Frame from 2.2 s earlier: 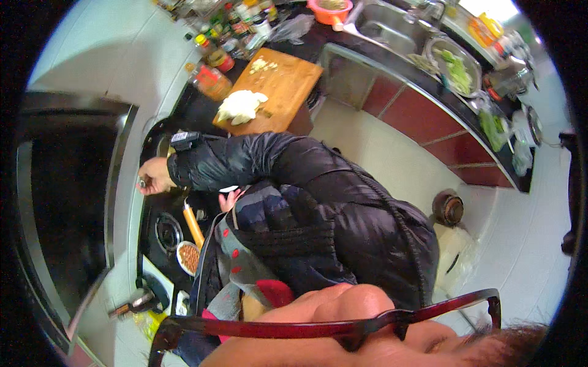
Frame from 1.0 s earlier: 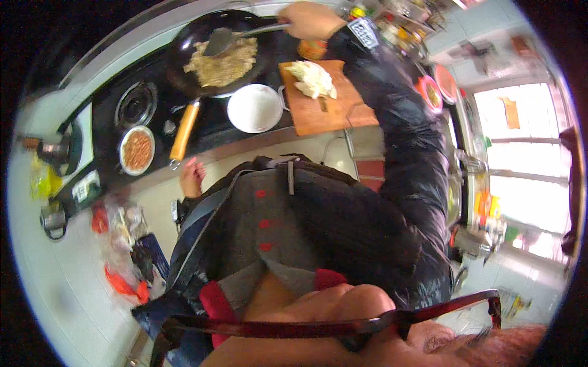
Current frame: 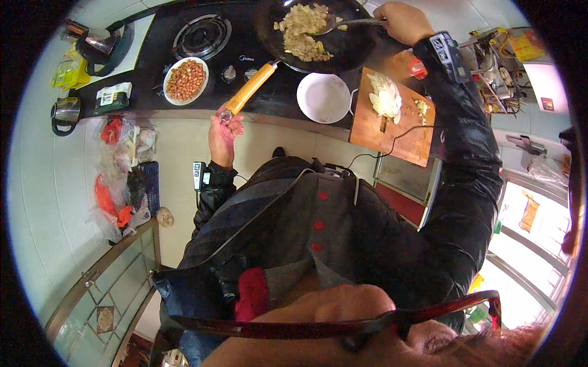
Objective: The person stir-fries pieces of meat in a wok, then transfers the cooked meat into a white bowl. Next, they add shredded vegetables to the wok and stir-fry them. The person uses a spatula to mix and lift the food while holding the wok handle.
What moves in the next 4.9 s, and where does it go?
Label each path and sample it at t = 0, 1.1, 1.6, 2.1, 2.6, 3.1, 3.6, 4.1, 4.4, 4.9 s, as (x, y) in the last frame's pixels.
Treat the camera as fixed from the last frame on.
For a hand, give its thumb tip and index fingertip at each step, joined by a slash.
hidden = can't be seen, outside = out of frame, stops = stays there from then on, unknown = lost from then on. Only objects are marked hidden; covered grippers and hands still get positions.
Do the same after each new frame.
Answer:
metal spatula: (347, 22) (362, 51) (339, 44) (340, 35) (357, 33) (353, 27) (358, 39) (366, 29) (361, 37) (369, 55)
stir-fried meat pieces: (304, 32) (307, 39) (305, 23) (308, 30) (303, 32) (297, 35) (310, 23) (319, 30) stops
left hand: (210, 115)/(229, 107) (226, 109)/(236, 99) (228, 108)/(235, 98) (228, 109)/(235, 98) (219, 112)/(231, 101) (213, 120)/(227, 115) (212, 129)/(229, 121) (216, 135)/(230, 127) (230, 131)/(237, 125) (295, 109)/(296, 107)
right hand: (390, 24)/(388, 21) (403, 36)/(400, 33) (370, 47)/(367, 44) (393, 46)/(388, 43) (408, 35)/(402, 27) (406, 32)/(397, 25) (399, 68)/(392, 61) (405, 67)/(398, 60) (411, 70)/(406, 62) (426, 71)/(421, 65)

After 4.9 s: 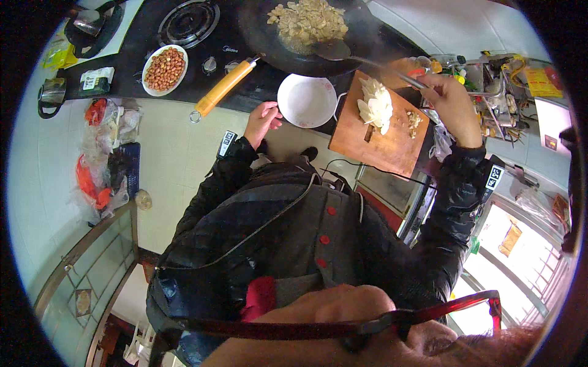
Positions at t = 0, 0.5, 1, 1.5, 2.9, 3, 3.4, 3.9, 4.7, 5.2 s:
metal spatula: (362, 61) (355, 59) (349, 43) (362, 62) (353, 21) (358, 20) (364, 40) (346, 31) (366, 46) (362, 56)
white bowl with floral rim: (307, 100) (307, 99) (301, 107) (291, 117) (285, 123) (286, 122) (287, 122) (291, 122) (295, 74) (302, 46)
stir-fried meat pieces: (307, 24) (306, 24) (306, 20) (309, 24) (307, 25) (308, 23) (304, 17) (296, 20) (316, 7) (295, 44)
left hand: (275, 108)/(278, 105) (289, 109)/(284, 99) (278, 115)/(276, 103) (266, 127)/(263, 114) (261, 137)/(259, 123) (261, 138)/(259, 123) (261, 139)/(258, 125) (263, 140)/(260, 126) (265, 103)/(249, 80) (277, 73)/(262, 53)
right hand: (424, 88)/(420, 80) (411, 68)/(410, 66) (401, 54)/(402, 50) (421, 69)/(419, 62) (407, 59)/(402, 48) (410, 57)/(405, 45) (429, 67)/(423, 55) (392, 53)/(385, 43) (418, 104)/(418, 90) (425, 133)/(424, 119)

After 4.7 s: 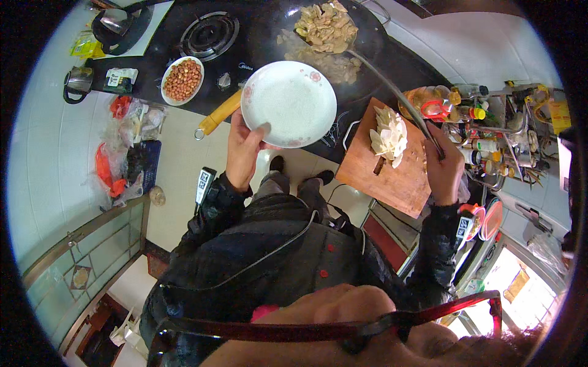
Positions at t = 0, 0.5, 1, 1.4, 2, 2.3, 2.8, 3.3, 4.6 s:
metal spatula: (377, 72) (369, 84) (372, 70) (392, 69) (384, 87) (390, 92) (402, 107) (414, 121) (417, 76)
white bowl with floral rim: (288, 104) (298, 72) (295, 81) (295, 81) (309, 86) (317, 89) (335, 97) (349, 100) (350, 91)
stir-fried meat pieces: (325, 28) (299, 68) (296, 80) (297, 80) (307, 90) (315, 95) (332, 103) (345, 107) (346, 92)
left hand: (265, 128)/(253, 103) (277, 99)/(266, 76) (273, 109)/(261, 82) (276, 110)/(260, 85) (288, 111)/(273, 85) (295, 113)/(281, 87) (315, 119)/(302, 91) (327, 116)/(317, 92) (325, 107)/(319, 85)
right hand: (428, 140)/(429, 125) (431, 174)/(430, 158) (444, 172)/(445, 157) (459, 190)/(461, 168) (465, 195)/(466, 178) (468, 196)/(469, 178) (479, 210)/(481, 185) (476, 203)/(478, 182) (474, 184)/(478, 164)

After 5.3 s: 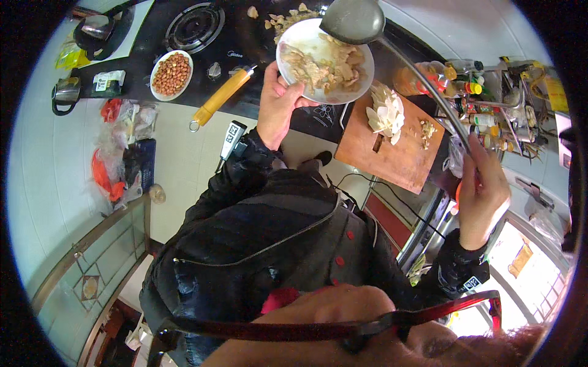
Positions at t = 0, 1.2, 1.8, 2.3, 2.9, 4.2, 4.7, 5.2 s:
metal spatula: (402, 58) (408, 85) (399, 98) (407, 104) (438, 88) (401, 66) (399, 51) (420, 31)
white bowl with floral rim: (325, 61) (330, 69) (345, 76) (353, 73) (342, 68) (304, 55) (293, 54) (292, 54)
stir-fried meat pieces: (324, 66) (327, 77) (340, 86) (344, 93) (342, 73) (301, 59) (292, 57) (291, 58)
left hand: (302, 82)/(293, 62) (307, 87)/(298, 65) (322, 88)/(314, 68) (329, 89)/(322, 66) (318, 88)/(306, 63) (286, 81)/(267, 58) (276, 80)/(260, 57) (274, 81)/(259, 58)
right hand: (471, 161)/(474, 137) (477, 190)/(480, 171) (471, 194)/(473, 174) (472, 198)/(475, 176) (492, 203)/(497, 186) (492, 177)/(490, 154) (492, 178)/(494, 155) (500, 157)/(500, 136)

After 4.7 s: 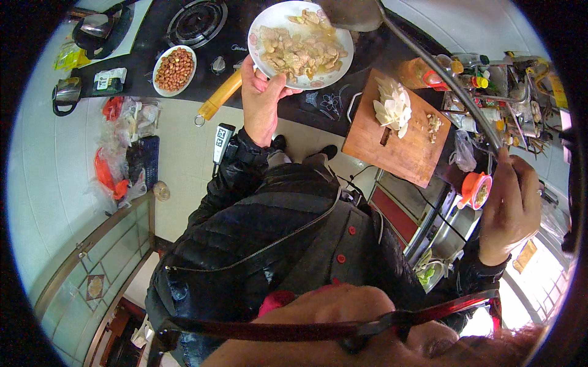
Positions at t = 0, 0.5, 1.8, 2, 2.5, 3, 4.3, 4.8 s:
metal spatula: (410, 43) (430, 24) (399, 50) (389, 64) (367, 59) (376, 39) (362, 45) (366, 50)
white bowl with floral rim: (300, 46) (300, 47) (296, 118) (293, 124) (288, 121) (287, 119) stops
stir-fried meat pieces: (300, 50) (299, 50) (296, 122) (293, 128) (287, 124) (286, 123) stops
left hand: (284, 73)/(266, 49) (282, 73)/(265, 50) (275, 142)/(264, 118) (275, 146)/(264, 125) (270, 145)/(257, 123) (269, 140)/(258, 119) stops
right hand: (503, 172)/(505, 149) (510, 151)/(510, 130) (470, 93)/(465, 77) (461, 84)/(453, 70) (439, 61)/(435, 58) (448, 59)/(445, 55) (437, 72)/(430, 71) (425, 62)/(425, 63)

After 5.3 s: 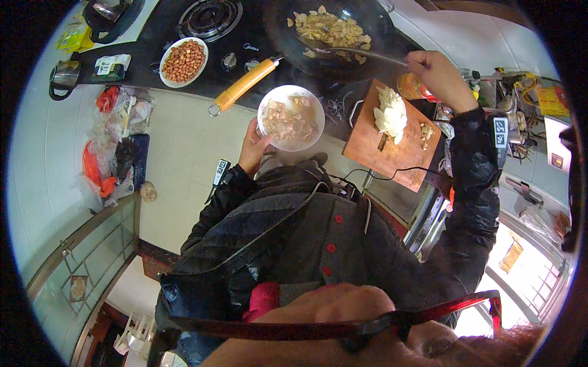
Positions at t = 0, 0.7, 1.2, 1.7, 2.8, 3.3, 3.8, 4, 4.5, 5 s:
metal spatula: (356, 50) (355, 57) (338, 42) (354, 36) (396, 69) (407, 70) (406, 48) (385, 71) (405, 47) (397, 38)
white bowl with floral rim: (291, 117) (294, 114) (295, 111) (299, 117) (307, 84) (314, 73) (309, 97) (304, 119) (303, 115) (306, 107)
stir-fried meat pieces: (289, 119) (292, 116) (293, 114) (297, 120) (307, 88) (314, 77) (309, 101) (303, 122) (301, 115) (306, 108)
left hand: (273, 135)/(264, 115) (275, 130)/(267, 110) (275, 129)/(266, 108) (277, 135)/(269, 113) (287, 105)/(276, 82) (292, 96)/(279, 71) (284, 119)/(275, 95) (282, 137)/(272, 115) (285, 131)/(277, 113) (289, 122)/(285, 108)
right hand: (410, 65)/(413, 68) (408, 71)/(408, 72) (374, 83)/(374, 73) (395, 80)/(395, 68) (456, 144)/(458, 128) (475, 170)/(477, 149) (449, 138)/(448, 129) (427, 128)/(428, 125) (437, 85)/(431, 73) (434, 80)/(434, 67)

